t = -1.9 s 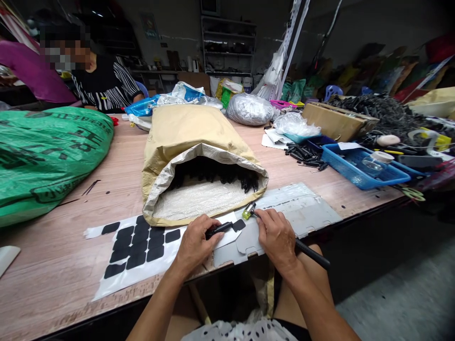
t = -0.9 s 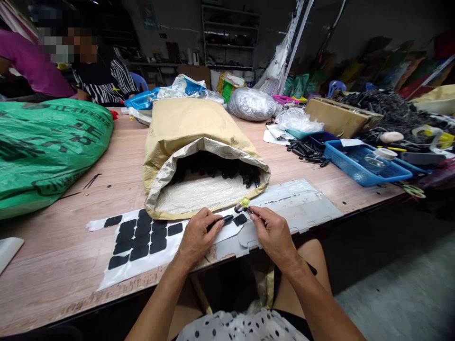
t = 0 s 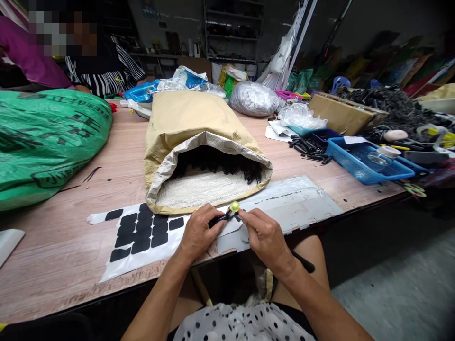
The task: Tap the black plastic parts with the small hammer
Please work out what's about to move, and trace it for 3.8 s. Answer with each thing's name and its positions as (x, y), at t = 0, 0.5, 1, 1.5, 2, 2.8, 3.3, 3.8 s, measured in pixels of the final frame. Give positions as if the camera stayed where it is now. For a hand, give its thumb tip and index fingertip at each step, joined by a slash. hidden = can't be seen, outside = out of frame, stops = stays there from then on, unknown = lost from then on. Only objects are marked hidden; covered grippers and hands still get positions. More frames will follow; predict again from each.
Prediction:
small hammer with yellow-tipped head: (270, 235) (283, 228) (290, 218) (291, 216) (291, 216) (289, 216) (293, 216) (293, 215)
black plastic part: (220, 219) (223, 218) (222, 216) (225, 217) (225, 217) (222, 216) (248, 297) hidden
left hand: (224, 220)/(227, 217) (225, 221)/(227, 213) (224, 217)/(225, 215) (224, 218)/(226, 216) (221, 214)/(223, 221) (220, 212)/(221, 219) (243, 297)/(248, 291) (257, 296)/(256, 289)
right hand: (252, 218)/(236, 207) (263, 208)/(251, 199) (271, 208)/(262, 203) (230, 224)/(230, 211) (227, 228)/(229, 217) (265, 206)/(264, 200) (268, 205)/(268, 205) (268, 205)/(268, 206)

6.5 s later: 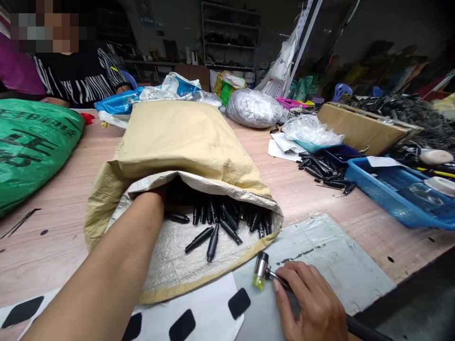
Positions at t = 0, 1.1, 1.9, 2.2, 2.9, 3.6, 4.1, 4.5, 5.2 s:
small hammer with yellow-tipped head: (320, 308) (325, 316) (324, 316) (329, 330) outside outside (325, 319) stops
black plastic part: hidden hidden (172, 286) (208, 315) (204, 315) (205, 315) (209, 308) (210, 309) hidden
right hand: (278, 283)/(276, 273) (282, 284)/(281, 283) (281, 284)/(278, 275) (287, 291)/(281, 283) outside/(232, 338) outside/(240, 320) (291, 289)/(270, 270) (288, 287)/(271, 269) (287, 288)/(272, 270)

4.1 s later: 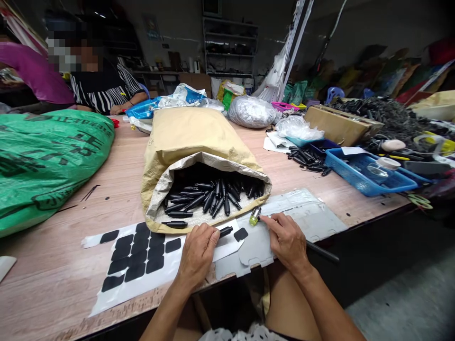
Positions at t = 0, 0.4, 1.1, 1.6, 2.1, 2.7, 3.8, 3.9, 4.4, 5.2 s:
small hammer with yellow-tipped head: (293, 238) (292, 237) (293, 237) (293, 238) (293, 237) (293, 237) (264, 259) (266, 265) (269, 263) (292, 239)
black plastic part: hidden hidden hidden hidden (225, 204) (223, 237) (222, 240) (220, 240) (221, 241) (224, 238)
right hand: (274, 227)/(261, 217) (272, 226)/(261, 216) (271, 225)/(262, 216) (271, 225)/(261, 215) (271, 225)/(262, 216) (272, 225)/(262, 215) (246, 247)/(230, 232) (246, 250)/(227, 235) (252, 245)/(237, 232) (270, 223)/(261, 215)

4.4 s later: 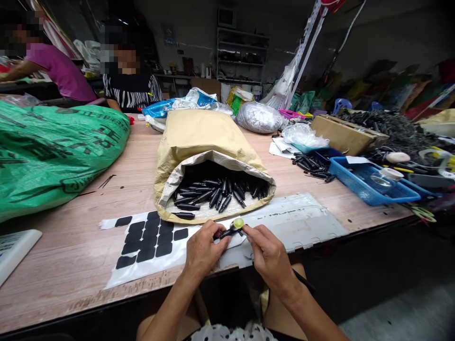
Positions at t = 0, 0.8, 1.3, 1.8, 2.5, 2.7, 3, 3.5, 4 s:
small hammer with yellow-tipped head: (272, 254) (294, 237) (294, 237) (294, 236) (294, 236) (292, 235) (293, 235) (294, 237) (275, 250)
black plastic part: (226, 233) (229, 230) (249, 306) hidden hidden hidden hidden hidden hidden
black plastic part: (183, 215) (183, 215) (183, 215) (183, 215) (185, 215) (200, 211) (228, 227) stops
left hand: (226, 237)/(226, 233) (226, 232)/(226, 232) (239, 306)/(242, 304) (241, 322)/(242, 317) (186, 215)/(188, 213) (204, 213)/(204, 209) (232, 229)/(231, 226) (228, 230)/(229, 225) (226, 232)/(227, 227)
right hand: (256, 237)/(242, 224) (273, 221)/(265, 212) (273, 221)/(265, 212) (274, 221)/(265, 212) (273, 221)/(265, 212) (273, 222)/(265, 212) (273, 221)/(265, 212) (273, 223)/(268, 214) (256, 231)/(246, 219)

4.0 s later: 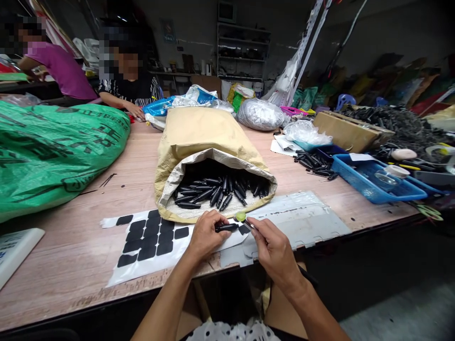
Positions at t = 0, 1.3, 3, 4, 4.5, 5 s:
small hammer with yellow-tipped head: (276, 249) (273, 253) (287, 228) stops
black plastic part: (188, 206) (188, 206) (188, 206) (180, 206) (225, 226) (223, 228)
right hand: (257, 230)/(247, 218) (256, 236)/(244, 223) (266, 215)/(260, 208) stops

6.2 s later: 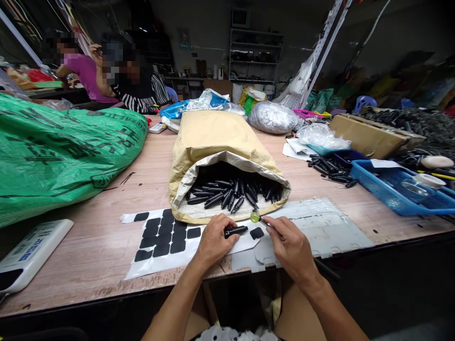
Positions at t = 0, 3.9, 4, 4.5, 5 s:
small hammer with yellow-tipped head: (293, 244) (301, 235) (302, 233) (300, 233) (299, 246)
black plastic part: hidden (214, 200) (214, 200) (217, 200) (241, 233)
left hand: (235, 236)/(237, 230) (233, 251)/(236, 235) (224, 225)/(226, 212) (215, 207)/(213, 205) (241, 237)/(241, 232)
right hand: (272, 228)/(263, 218) (277, 221)/(272, 214) (278, 221)/(271, 213) (278, 221)/(272, 213) (281, 226)/(272, 214)

